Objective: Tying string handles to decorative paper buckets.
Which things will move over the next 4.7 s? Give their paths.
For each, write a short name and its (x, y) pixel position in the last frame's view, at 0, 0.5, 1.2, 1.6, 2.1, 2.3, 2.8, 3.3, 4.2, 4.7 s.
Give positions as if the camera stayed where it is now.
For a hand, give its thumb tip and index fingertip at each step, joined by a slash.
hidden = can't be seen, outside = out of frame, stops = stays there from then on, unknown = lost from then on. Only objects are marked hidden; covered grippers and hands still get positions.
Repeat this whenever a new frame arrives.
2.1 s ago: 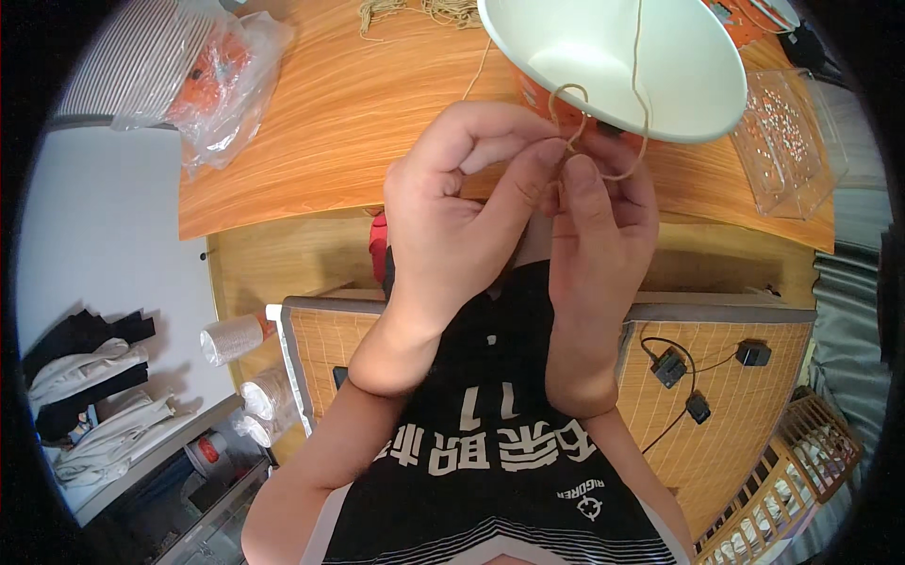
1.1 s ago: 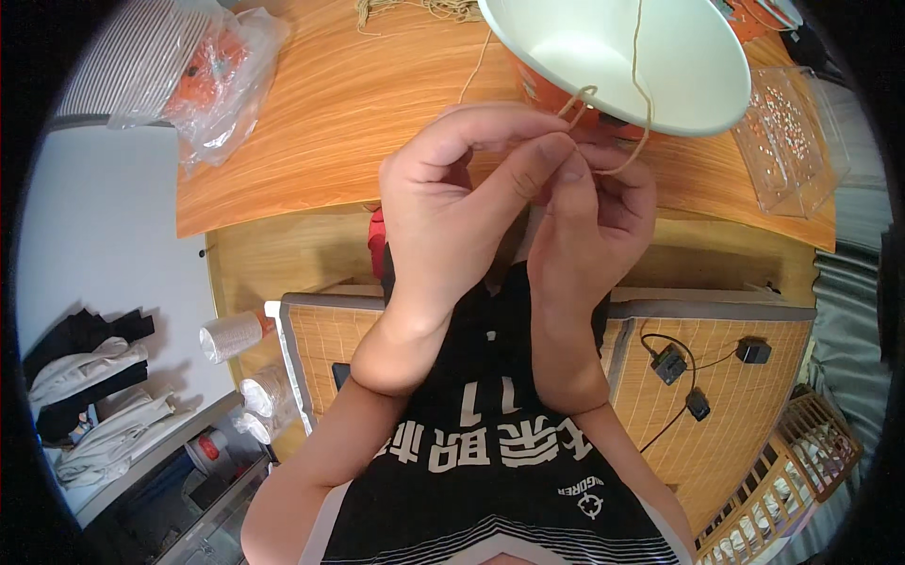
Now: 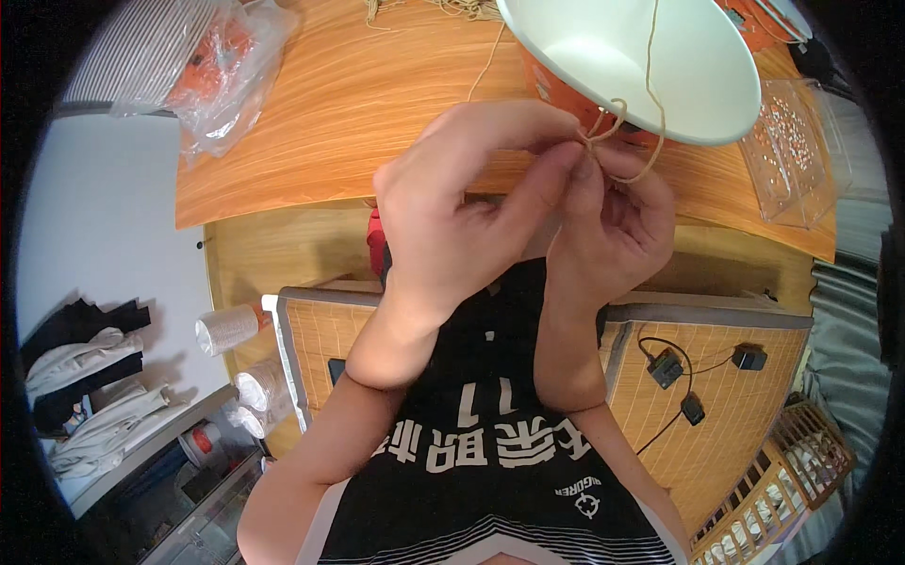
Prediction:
tan string: (662, 119) (660, 117) (650, 117) (652, 112) (655, 114) (652, 115) (643, 112) (641, 112) (611, 81) (619, 81)
left hand: (557, 149)/(558, 125) (564, 163)/(569, 132) (574, 146)/(577, 129) (548, 161)/(565, 139) (573, 154)/(562, 142) (571, 146)/(575, 142) (573, 156)/(576, 146) (566, 144)/(584, 143) (570, 146)/(582, 140) (554, 169)/(559, 131)
right hand: (571, 158)/(603, 147) (574, 163)/(597, 149) (578, 164)/(603, 143) (593, 165)/(601, 145) (600, 161)/(604, 144) (593, 164)/(597, 144) (577, 176)/(599, 153) (590, 172)/(603, 157) (570, 182)/(612, 165) (584, 180)/(609, 169)

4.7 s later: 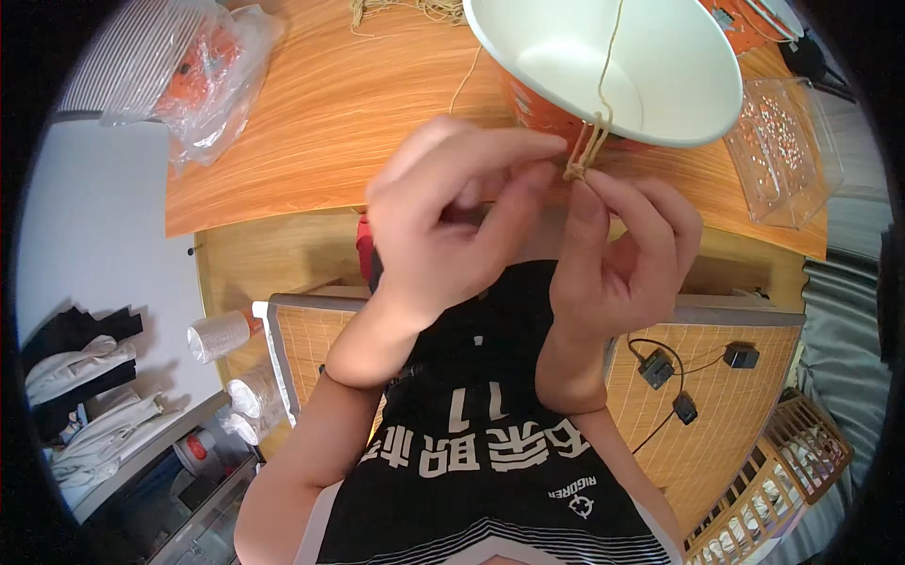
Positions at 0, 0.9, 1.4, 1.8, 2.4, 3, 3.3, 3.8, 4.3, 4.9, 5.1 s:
tan string: (601, 85) (593, 78) (638, 93) (687, 101) (574, 55) (603, 88) (592, 92) (645, 79) (649, 88) (630, 86) (637, 66)
left hand: (536, 175)/(539, 137) (539, 143)/(551, 114) (557, 140)/(558, 116) (563, 125)/(562, 109) (583, 136)/(582, 114) (587, 138)/(586, 126) (599, 154)/(600, 136) (591, 165)/(583, 152) (594, 189)/(583, 183) (450, 120)/(455, 94) (403, 76)/(384, 29)
right hand: (566, 186)/(591, 175) (614, 158)/(609, 134) (676, 186)/(675, 187) (736, 155)/(740, 149) (648, 181)/(676, 146) (660, 197)/(659, 162) (660, 213)/(648, 164) (630, 202)/(626, 168) (646, 209)/(627, 164) (660, 240)/(658, 169) (784, 176)/(806, 129)

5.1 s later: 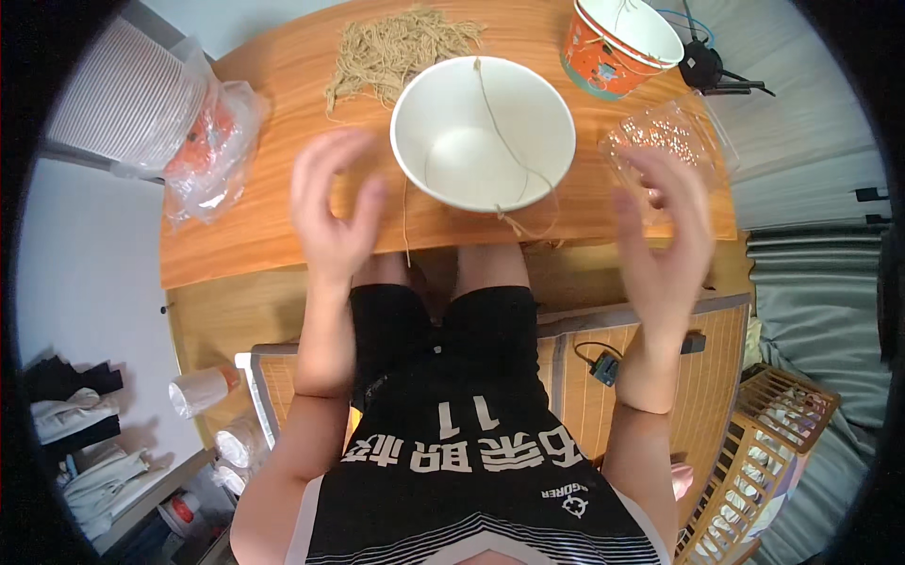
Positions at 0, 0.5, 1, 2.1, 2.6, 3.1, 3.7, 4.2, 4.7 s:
orange decorated paper bucket: (482, 136) (467, 123) outside outside outside outside outside (629, 8) (618, 18)
tan string: (511, 153) (514, 111) outside outside outside outside (701, 28) (667, 16) (653, 18)
left hand: (377, 171)/(365, 141) (418, 202)/(420, 183) (416, 52)/(421, 23) outside outside outside outside outside (575, 3)/(555, 6)
right hand: (620, 191)/(627, 156) (549, 137)/(564, 133) (681, 40)/(688, 46) (588, 36)/(583, 9) (567, 29)/(572, 12) (533, 22)/outside (519, 7)/outside (546, 46)/(552, 34) unknown

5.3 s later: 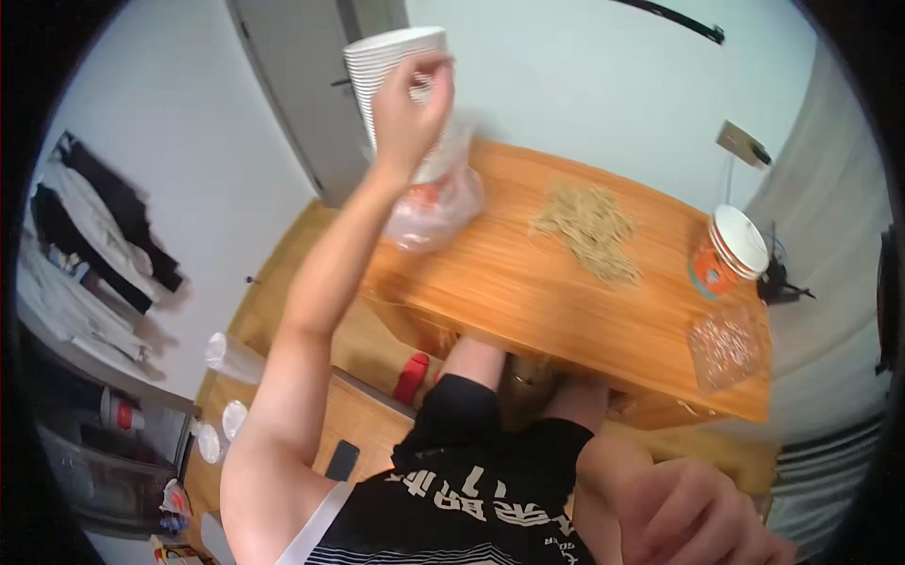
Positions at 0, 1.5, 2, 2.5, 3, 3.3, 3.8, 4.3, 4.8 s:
orange decorated paper bucket: (396, 42) hidden (584, 220) (529, 274) (543, 269) (552, 276) (533, 282) (537, 283) (543, 282)

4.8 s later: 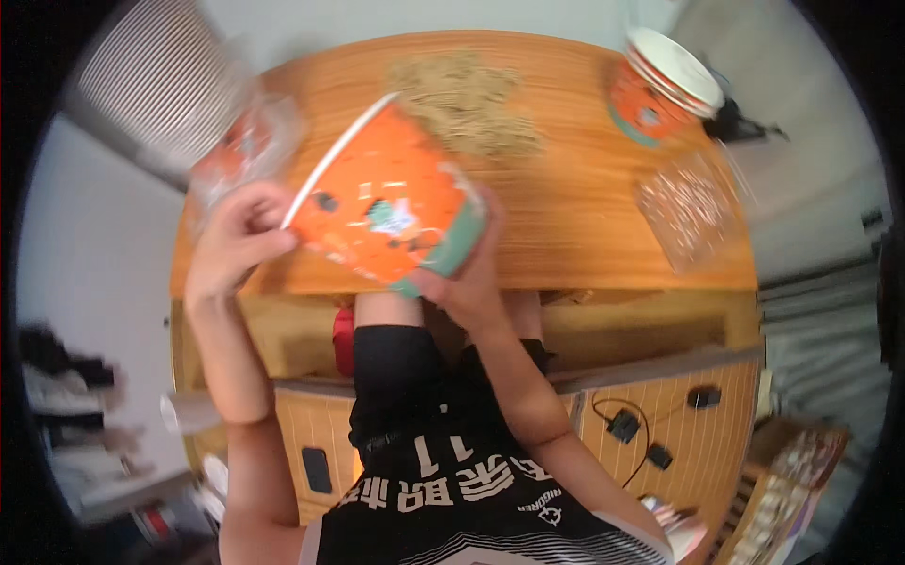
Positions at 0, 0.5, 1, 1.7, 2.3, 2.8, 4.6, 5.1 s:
orange decorated paper bucket: (385, 202) (373, 154) (368, 129) (431, 190) (443, 191) (304, 191) (323, 188) (323, 188)
tan string: (416, 283) (416, 283) (416, 283) (416, 283) (416, 283) (416, 283) (314, 180) (381, 174)
left hand: (290, 228)/(289, 203) (741, 174)/(748, 169) (767, 135)/(752, 124) (324, 197)/(336, 130) (315, 190)/(317, 152) (308, 245)/(298, 222) unknown
right hand: (415, 277)/(478, 180) (401, 232)/(446, 181) (451, 190)/(446, 169) (417, 248)/(383, 201) (458, 208)/(393, 209) (456, 324)/(458, 313) (430, 213)/(418, 231) (434, 277)/(431, 259)

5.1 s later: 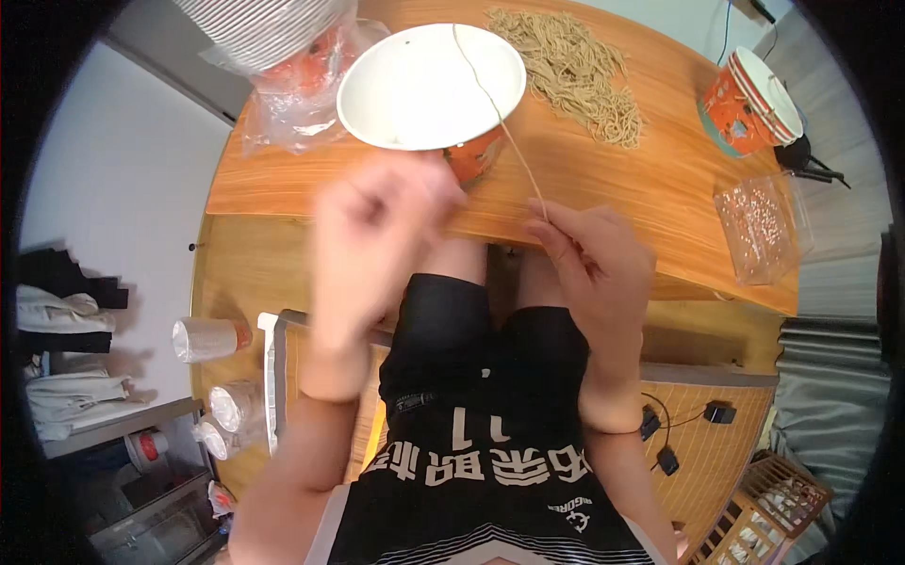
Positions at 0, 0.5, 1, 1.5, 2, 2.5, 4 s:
orange decorated paper bucket: (433, 102) (433, 102) (433, 102) (433, 102) (433, 102) (433, 102) (483, 131)
tan string: (495, 110) (490, 123) (490, 122) (486, 121) (486, 121) (460, 100) (470, 121)
left hand: (442, 160)/(447, 166) (511, 194)/(540, 198) (495, 179)/(536, 187) (507, 186)/(538, 190) (522, 189)/(542, 187) (444, 185)/(448, 156) (454, 167)/(444, 159)
right hand: (542, 227)/(544, 207) (539, 251)/(561, 215) (538, 230)/(555, 209) (538, 212)/(536, 222) (590, 190)/(557, 251) (515, 135)/(505, 106) (534, 135)/(457, 93)

